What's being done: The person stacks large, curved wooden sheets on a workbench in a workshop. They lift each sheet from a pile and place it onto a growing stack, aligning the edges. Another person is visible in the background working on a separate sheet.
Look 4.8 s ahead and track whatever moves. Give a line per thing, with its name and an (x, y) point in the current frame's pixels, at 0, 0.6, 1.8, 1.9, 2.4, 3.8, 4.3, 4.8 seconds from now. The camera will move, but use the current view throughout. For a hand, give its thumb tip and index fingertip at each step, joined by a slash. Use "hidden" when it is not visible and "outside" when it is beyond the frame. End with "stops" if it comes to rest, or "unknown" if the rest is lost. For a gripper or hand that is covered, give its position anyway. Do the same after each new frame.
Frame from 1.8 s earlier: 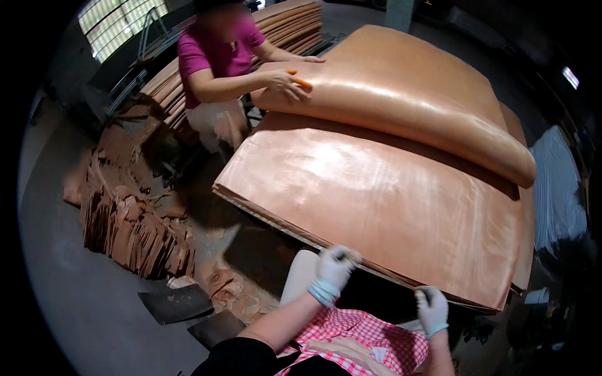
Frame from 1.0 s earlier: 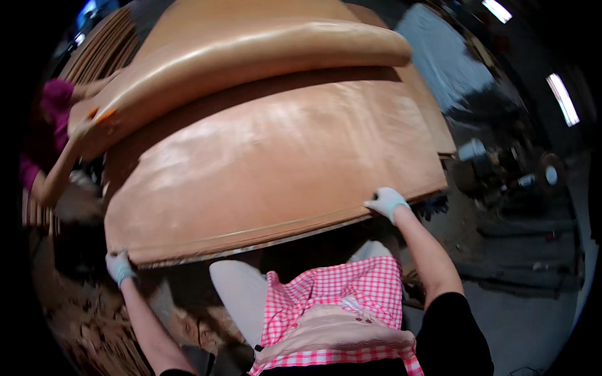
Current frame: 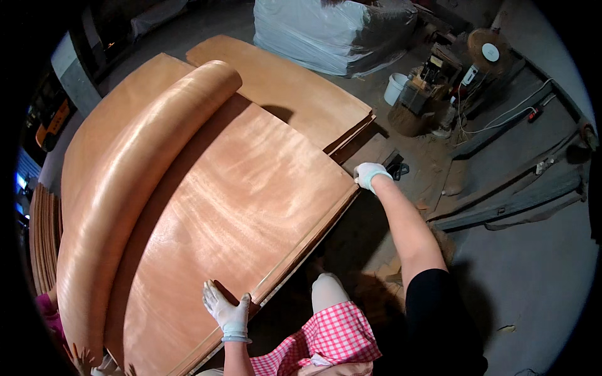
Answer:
thin tan paper tape strip: (306, 237) (338, 230) (196, 355) (198, 352) (241, 311) (311, 287) (214, 344) (192, 357)
left hand: (246, 297)/(207, 281) (283, 309)/(269, 301) outside outside (189, 331)/(166, 325) (275, 337)/(267, 330) (181, 367)/(181, 368) outside
right hand: (356, 182)/(357, 178) (299, 279)/(297, 268) (264, 290)/(273, 278) (265, 287)/(274, 275) (266, 283)/(277, 271) (272, 340)/(268, 334) (275, 305)/(275, 301) (258, 299)/(266, 289)

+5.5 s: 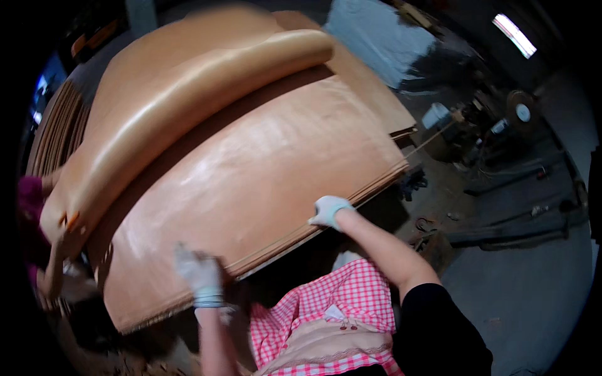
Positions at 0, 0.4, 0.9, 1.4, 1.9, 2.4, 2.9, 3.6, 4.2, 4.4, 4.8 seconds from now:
thin tan paper tape strip: (273, 244) (335, 209) (358, 198) (402, 199) (251, 264) (214, 276) (276, 241) (351, 200) (408, 186) (390, 215) (253, 269)
left hand: (201, 256)/(181, 244) (294, 229)/(266, 204) (292, 233)/(267, 207) (349, 253)/(343, 241) (180, 287)/(180, 288) (132, 305)/(130, 307) (208, 255)/(184, 244) unknown
right hand: (311, 223)/(322, 217) (358, 197)/(355, 197) (411, 173)/(412, 174) (346, 248)/(343, 246) (348, 227)/(348, 224) (332, 214)/(344, 207) (314, 220)/(324, 216) (406, 170)/(403, 168) (360, 221)/(360, 219) (325, 274)/(323, 269) (315, 245)/(315, 240)

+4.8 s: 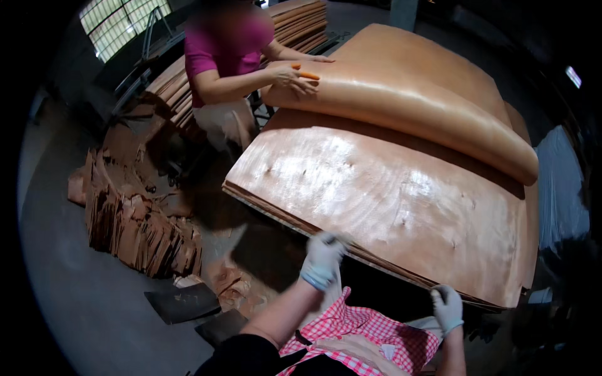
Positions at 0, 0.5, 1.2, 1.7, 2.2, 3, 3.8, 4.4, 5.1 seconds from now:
thin tan paper tape strip: (390, 268) (340, 237) (349, 245) (469, 294) (462, 292) (497, 317) (351, 245) (342, 240) (469, 293)
left hand: (347, 240)/(346, 241) (244, 180)/(239, 178) (235, 178)/(229, 177) (411, 263)/(416, 236) (405, 266)/(413, 230) (438, 318)/(443, 306) (271, 193)/(269, 194) (239, 182)/(237, 181) (418, 268)/(420, 235)
right hand: (434, 293)/(435, 290) (449, 287)/(450, 287) (437, 285)/(442, 288) (434, 279)/(437, 281) (497, 305)/(496, 304) (449, 313)/(450, 311) (450, 291)/(449, 290) (449, 287)/(454, 290) (437, 281)/(439, 283)

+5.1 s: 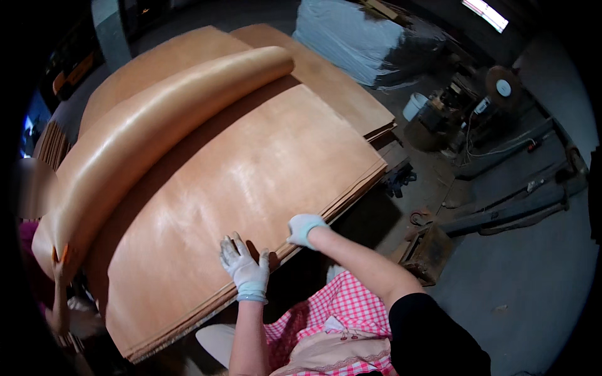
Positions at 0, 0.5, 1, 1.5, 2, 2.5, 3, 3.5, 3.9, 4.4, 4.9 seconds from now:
thin tan paper tape strip: (329, 210) (324, 210) (399, 161) (355, 245) (235, 299) (188, 322) (205, 302) (328, 210) (321, 212) (403, 160) (361, 240)
left hand: (262, 255)/(230, 237) (254, 263)/(221, 242) (260, 256)/(241, 247) (299, 305)/(291, 296) (190, 324)/(189, 326) (127, 343)/(130, 348) (128, 348)/(120, 357) (270, 248)/(238, 231) (256, 260)/(222, 240) (259, 253)/(234, 240) (303, 303)/(298, 296)
right hand: (291, 239)/(297, 235) (374, 172)/(373, 169) (362, 186)/(364, 182) (291, 311)/(288, 302) (295, 266)/(295, 262) (290, 248)/(298, 242) (295, 236)/(306, 228) (285, 243)/(292, 237) (369, 173)/(368, 172) (375, 174)/(377, 173) (295, 310)/(297, 304)

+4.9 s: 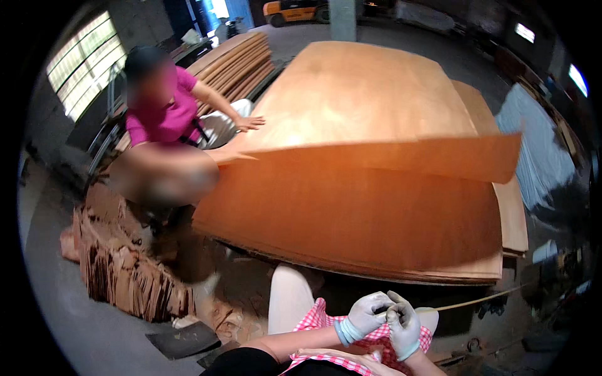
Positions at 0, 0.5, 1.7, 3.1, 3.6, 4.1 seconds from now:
thin tan paper tape strip: (466, 303) (437, 300) (270, 241) (283, 246) (297, 247) (342, 257)
left hand: (391, 314)/(393, 307) (365, 297)/(365, 297) (204, 215)/(201, 218) (217, 221)/(202, 223) (218, 221)/(198, 207) (308, 235)/(293, 215)
right hand: (387, 313)/(388, 311) (383, 303)/(383, 298) (389, 268)/(393, 269) (375, 271)/(383, 273) (383, 270)/(394, 272) (378, 269)/(388, 272)

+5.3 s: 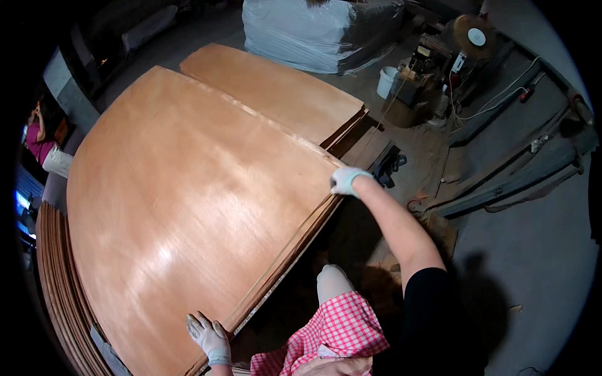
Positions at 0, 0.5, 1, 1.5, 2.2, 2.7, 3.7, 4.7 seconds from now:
thin tan paper tape strip: (282, 252) (295, 240) (281, 255) stops
right hand: (335, 192)/(335, 188) (346, 178)/(348, 173) (324, 235)/(313, 223) (352, 181)/(349, 166) (287, 253)/(281, 231) (245, 278)/(234, 259) (253, 273)/(241, 255) (282, 206)/(285, 182)

